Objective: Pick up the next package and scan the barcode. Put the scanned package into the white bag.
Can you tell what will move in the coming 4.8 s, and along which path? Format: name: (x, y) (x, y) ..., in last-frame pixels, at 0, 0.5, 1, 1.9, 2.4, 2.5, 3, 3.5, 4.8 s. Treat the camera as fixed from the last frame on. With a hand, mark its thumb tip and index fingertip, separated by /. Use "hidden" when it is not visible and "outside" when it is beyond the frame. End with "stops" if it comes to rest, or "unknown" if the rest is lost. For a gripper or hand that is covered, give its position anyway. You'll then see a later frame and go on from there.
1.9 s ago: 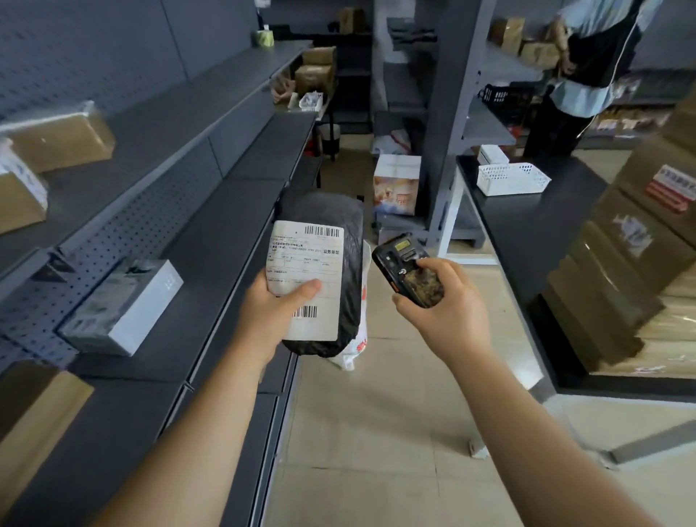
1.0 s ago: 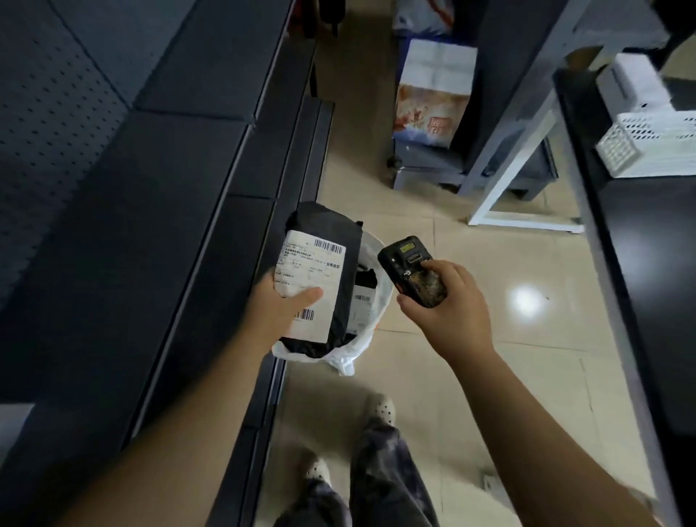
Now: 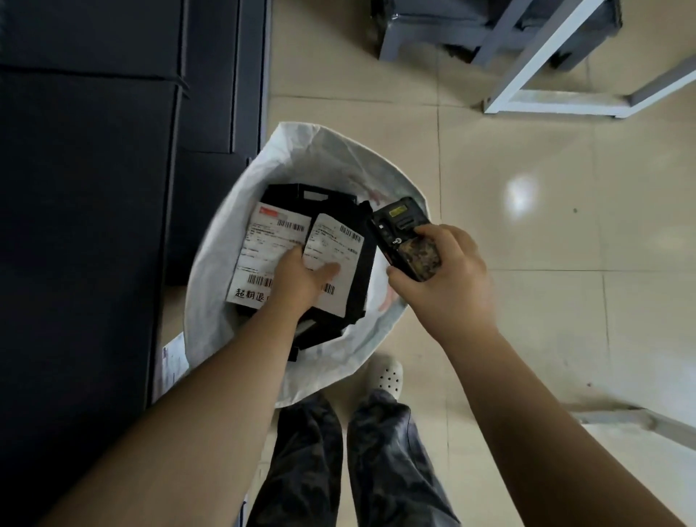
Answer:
black plastic-wrapped package: (338, 266) (350, 275) (348, 274) (343, 283) (343, 283) (343, 283) hidden hidden hidden
left hand: (336, 264)/(324, 255) (343, 280)/(333, 271) (340, 289)/(319, 247) (314, 278)/(298, 247) unknown

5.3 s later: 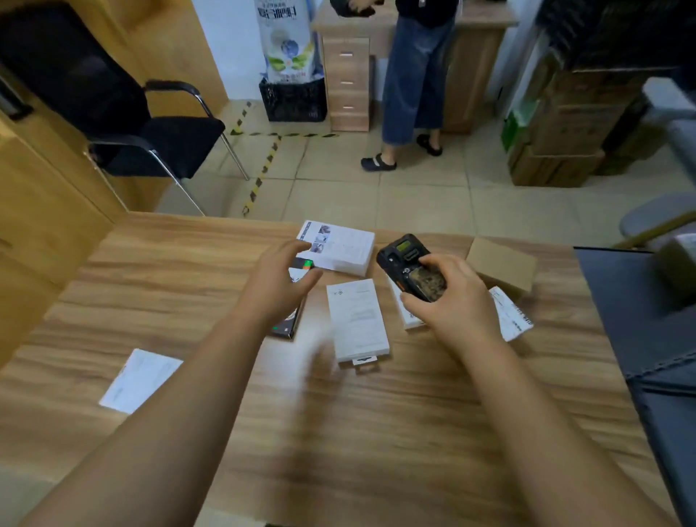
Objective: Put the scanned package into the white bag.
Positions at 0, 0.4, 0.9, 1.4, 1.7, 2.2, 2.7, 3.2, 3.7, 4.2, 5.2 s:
black handheld barcode scanner: (412, 268) (396, 246) (392, 253) (391, 260) (394, 245) (359, 173) (299, 218) (316, 148) (327, 160) outside hidden
white box with red-marked label: (336, 248) (336, 248) (337, 254) (327, 255) (326, 227) (247, 99) (181, 84) (175, 118) (201, 135) (357, 287) hidden
left hand: (317, 271)/(309, 246) (330, 259)/(329, 225) (332, 271)/(317, 248) (323, 264)/(312, 257) (316, 236)/(307, 229) (234, 134)/(228, 114) (173, 126)/(165, 97) (173, 146)/(184, 144) (184, 156)/(198, 147) (302, 338)/(339, 285) unknown
right hand: (403, 294)/(416, 260) (387, 266)/(404, 239) (381, 269)/(400, 245) (381, 277)/(399, 251) (386, 265)/(401, 235) (350, 213)/(366, 159) (297, 263)/(306, 199) (303, 201)/(323, 131) (307, 209)/(341, 139) outside unknown

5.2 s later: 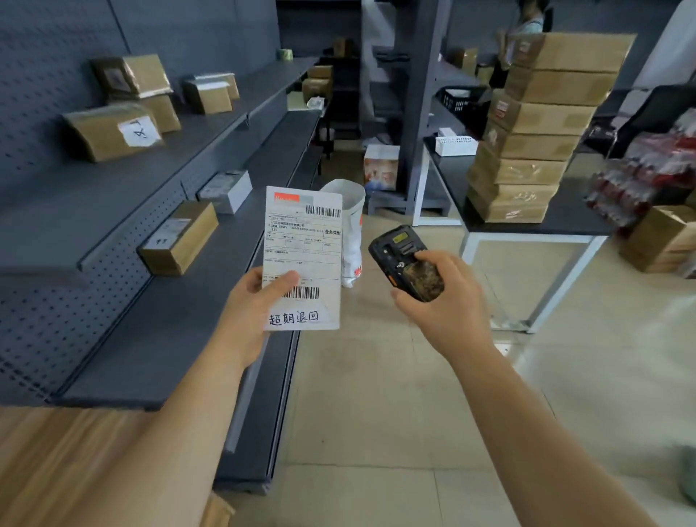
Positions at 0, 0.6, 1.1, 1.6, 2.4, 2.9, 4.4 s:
black handheld barcode scanner: (407, 263) (411, 164) (383, 137) (365, 139) (363, 180) (365, 189) (316, 103)
white box with red-marked label: (302, 259) (354, 160) (342, 138) (332, 142) (343, 193) (352, 212) hidden
left hand: (295, 275)/(292, 265) (349, 169)/(346, 168) (341, 143)/(336, 144) (331, 145)/(327, 146) (342, 192)/(334, 195) (348, 212)/(347, 214) (312, 111)/(298, 111)
right hand: (395, 291)/(414, 254) (402, 177)/(416, 158) (379, 146)/(386, 134) (362, 146)/(368, 137) (361, 183)/(365, 179) (362, 192)/(367, 188) (323, 113)/(314, 101)

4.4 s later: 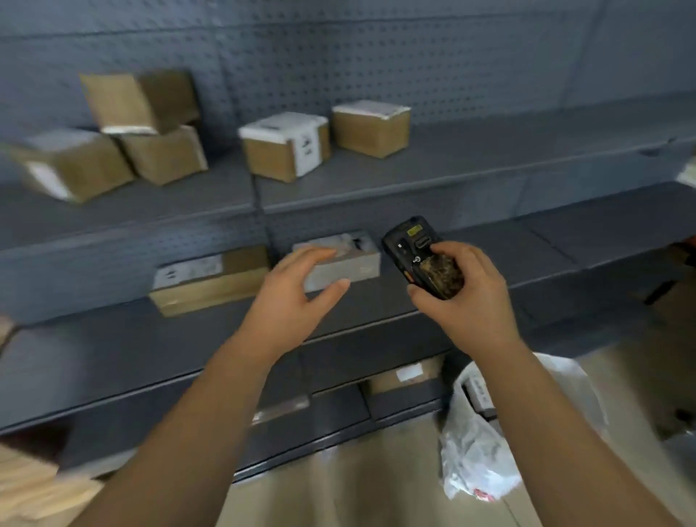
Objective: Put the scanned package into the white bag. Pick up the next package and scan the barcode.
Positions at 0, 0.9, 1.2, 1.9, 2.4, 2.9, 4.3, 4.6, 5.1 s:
black handheld barcode scanner: (423, 258) outside outside outside outside outside outside outside outside
right hand: (412, 292)/(429, 250) outside outside outside outside outside outside outside outside

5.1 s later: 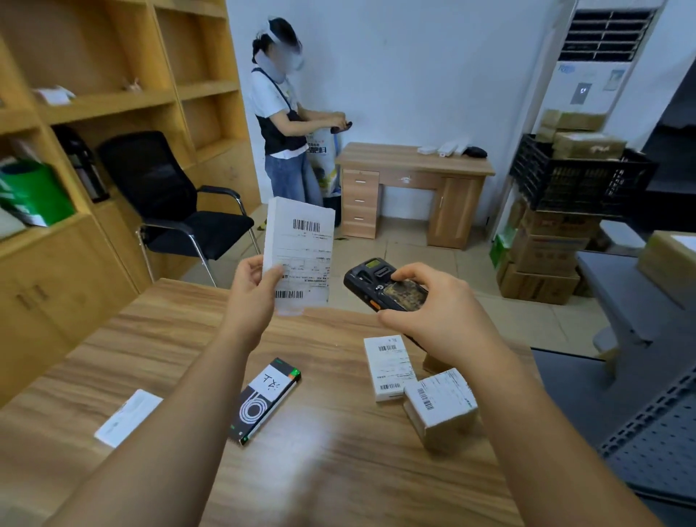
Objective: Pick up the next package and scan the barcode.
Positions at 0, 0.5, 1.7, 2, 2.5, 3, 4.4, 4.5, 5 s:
black handheld barcode scanner: (385, 288) (322, 265) hidden hidden hidden hidden hidden hidden hidden
flat white box with hang tab: (300, 253) (219, 252) hidden hidden hidden hidden hidden hidden hidden
left hand: (278, 264)/(273, 259) (209, 261)/(204, 257) unknown
right hand: (383, 314)/(390, 277) (310, 294)/(328, 255) unknown

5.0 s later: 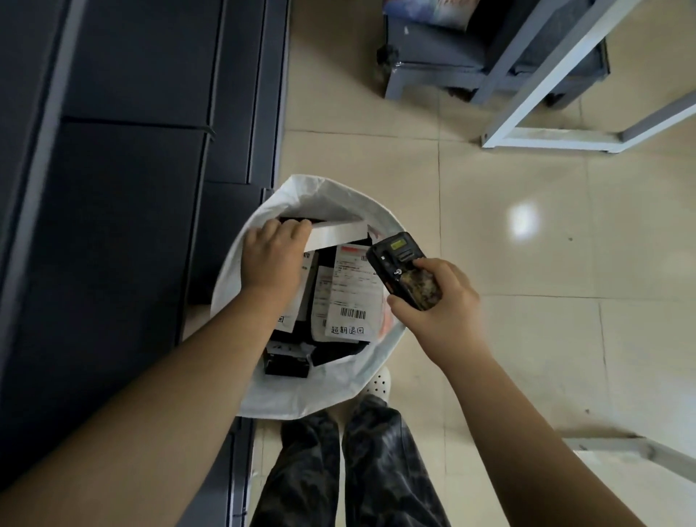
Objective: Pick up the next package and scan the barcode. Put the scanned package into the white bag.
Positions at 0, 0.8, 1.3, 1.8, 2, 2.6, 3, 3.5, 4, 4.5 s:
black handheld barcode scanner: (405, 272) (396, 269) (434, 192) hidden hidden hidden hidden hidden hidden hidden
left hand: (286, 260)/(299, 227) (322, 242)/(315, 218) (131, 337)/(101, 200) unknown
right hand: (392, 300)/(412, 263) (385, 297)/(403, 260) (400, 321)/(462, 144) unknown

